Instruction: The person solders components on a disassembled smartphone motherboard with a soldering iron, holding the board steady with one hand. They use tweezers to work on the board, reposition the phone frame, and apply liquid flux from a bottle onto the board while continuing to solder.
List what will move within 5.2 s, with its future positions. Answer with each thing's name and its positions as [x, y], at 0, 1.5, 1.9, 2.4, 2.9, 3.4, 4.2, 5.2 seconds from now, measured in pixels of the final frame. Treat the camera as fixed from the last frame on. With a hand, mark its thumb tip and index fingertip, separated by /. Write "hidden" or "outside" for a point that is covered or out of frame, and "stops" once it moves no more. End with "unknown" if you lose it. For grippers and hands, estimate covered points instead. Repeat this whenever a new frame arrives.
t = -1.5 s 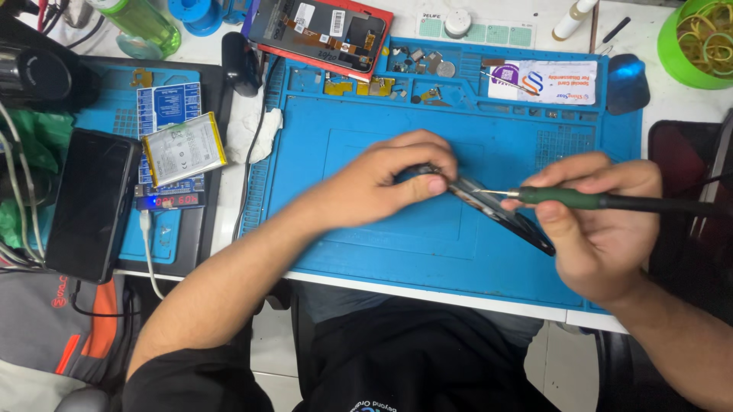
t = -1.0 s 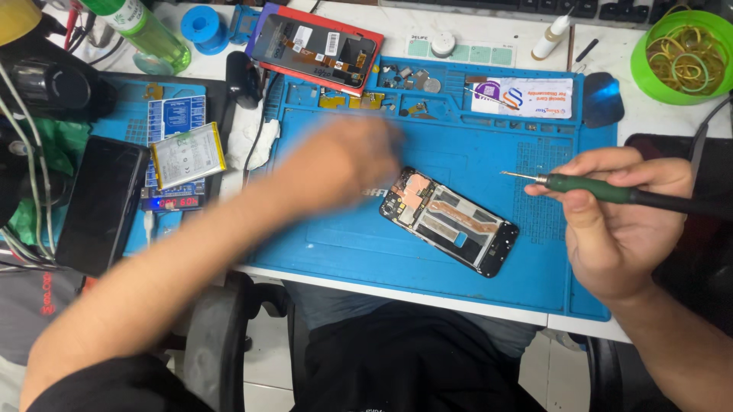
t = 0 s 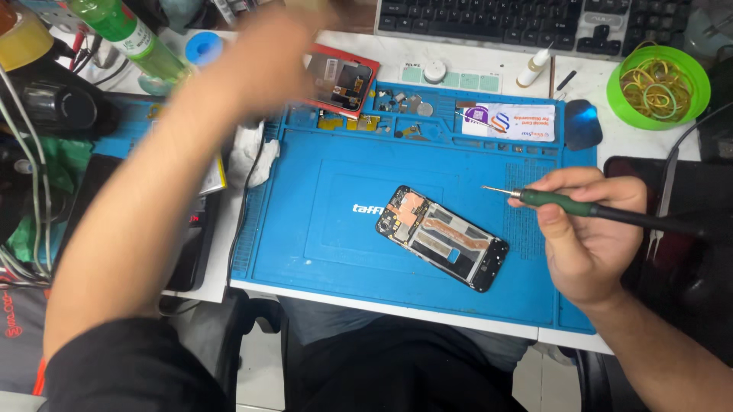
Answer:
green-handled soldering iron: [590, 209] [547, 227] [538, 223] [539, 216] [538, 212] [541, 212] [540, 210] [573, 221]
disassembled smartphone frame with motherboard: [442, 238] [470, 242] [472, 244] [473, 243] [470, 241] [469, 240] [470, 239] [461, 226]
right hand: [548, 206]/[579, 195] [509, 235]/[533, 208] [503, 232]/[528, 204] [504, 224]/[532, 196] [499, 221]/[528, 193] [495, 220]/[491, 213] [496, 217]/[496, 210] [557, 220]/[564, 198]

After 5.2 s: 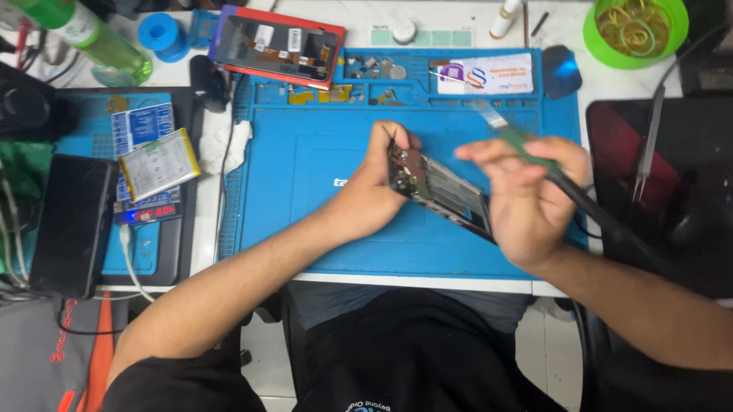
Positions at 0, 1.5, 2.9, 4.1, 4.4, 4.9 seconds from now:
green-handled soldering iron: [547, 169] [561, 228] [493, 301] stops
disassembled smartphone frame with motherboard: [447, 195] [406, 206] [410, 216] stops
left hand: [417, 178]/[403, 148] [376, 226]/[402, 195] [402, 223]/[402, 209] stops
right hand: [531, 169]/[538, 146] [546, 241]/[525, 191] [454, 276]/[474, 260] stops

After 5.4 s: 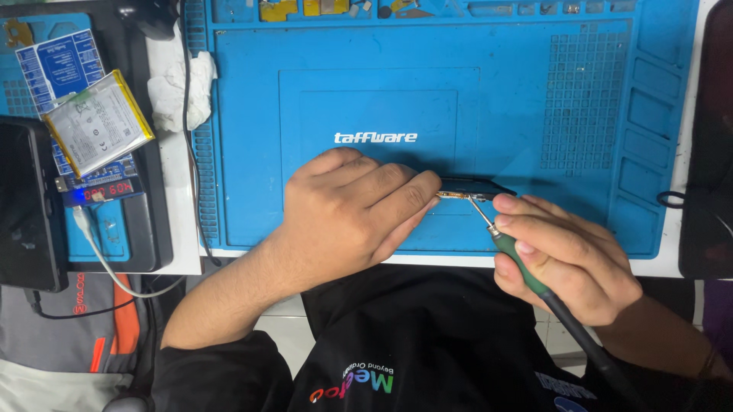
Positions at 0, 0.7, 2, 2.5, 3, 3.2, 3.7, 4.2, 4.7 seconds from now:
green-handled soldering iron: [542, 292] [547, 293] [542, 290] [543, 290] [541, 294] [542, 294] [542, 292] [557, 287] [549, 288]

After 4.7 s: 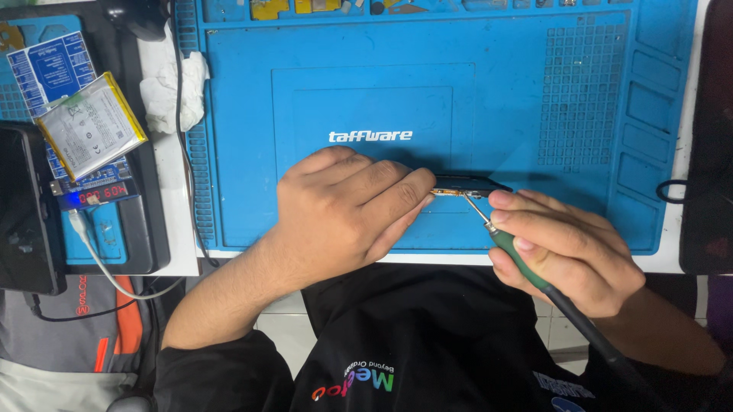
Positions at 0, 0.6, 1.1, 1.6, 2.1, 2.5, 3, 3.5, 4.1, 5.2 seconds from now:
disassembled smartphone frame with motherboard: [438, 184] [437, 185] [436, 184] [436, 184] [438, 185] [436, 184] [437, 183] [438, 183] [440, 182] [411, 194]
left hand: [429, 197]/[428, 178] [430, 196]/[427, 179] [426, 197]/[426, 180] [429, 197]/[428, 179] [427, 195]/[427, 179] [426, 195]/[426, 179] [426, 196]/[427, 179] [428, 195]/[427, 178] [427, 195]/[427, 177] [363, 212]/[391, 191]
right hand: [484, 251]/[517, 236] [483, 254]/[518, 236] [486, 252]/[519, 236] [482, 253]/[514, 236] [481, 258]/[514, 236] [484, 256]/[517, 238] [481, 252]/[519, 238] [486, 241]/[523, 233] [485, 241]/[522, 233] outside

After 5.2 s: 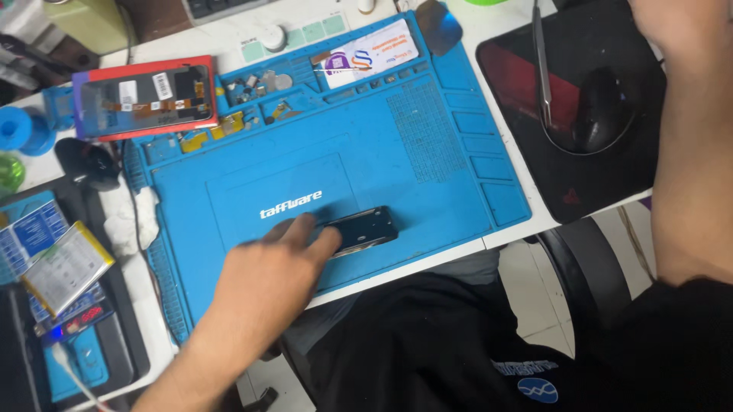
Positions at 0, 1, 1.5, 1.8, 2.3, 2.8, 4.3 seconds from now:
green-handled soldering iron: hidden hidden [472, 92] [479, 85] [459, 153] [462, 165] [515, 157]
disassembled smartphone frame with motherboard: [344, 235] [316, 179] [321, 174] [355, 168] [376, 188] [378, 192] [408, 206]
long metal tweezers: [541, 69] [553, 49] [433, 99] [419, 124] stops
left hand: [310, 262]/[327, 238] [310, 185]/[261, 106] [297, 167]/[262, 115] [306, 154]/[294, 120] [328, 171]/[337, 148] [334, 180]/[342, 157] [352, 203]/[354, 190]
right hand: [605, 7]/outside [558, 62]/[589, 22] [448, 109]/[450, 93] [440, 116]/[425, 79] [432, 172]/[434, 160] [430, 184]/[433, 174] [465, 204]/[465, 157]

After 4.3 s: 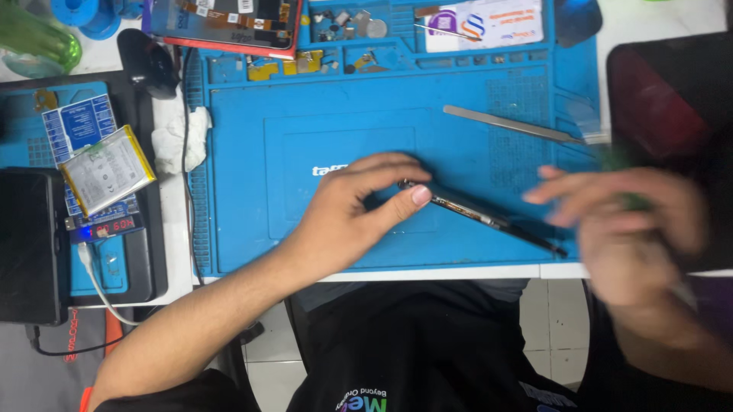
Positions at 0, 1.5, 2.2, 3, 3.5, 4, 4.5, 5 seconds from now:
green-handled soldering iron: [636, 206] [511, 218] [521, 237] [555, 213] [522, 188] [515, 181] [520, 187] [513, 188]
disassembled smartphone frame with motherboard: [481, 217] [445, 210] [447, 223] [437, 234] [444, 234] [442, 232] [442, 231] [436, 231]
long metal tweezers: [512, 125] [251, 192] [362, 178] [348, 228] [343, 212] [345, 210] [335, 187] [292, 216]
left hand: [421, 195]/[424, 179] [235, 139]/[184, 94] [380, 221]/[380, 206] [386, 239]/[385, 223] [383, 241]/[385, 232] [383, 240]/[386, 232] [361, 227]/[373, 221] [358, 241]/[341, 223]
right hand: [547, 235]/[572, 186] [466, 225]/[486, 195] [484, 251]/[487, 210] [500, 234]/[500, 217] [484, 211]/[489, 180] [477, 209]/[482, 179] [472, 216]/[475, 192] [474, 215]/[487, 180]

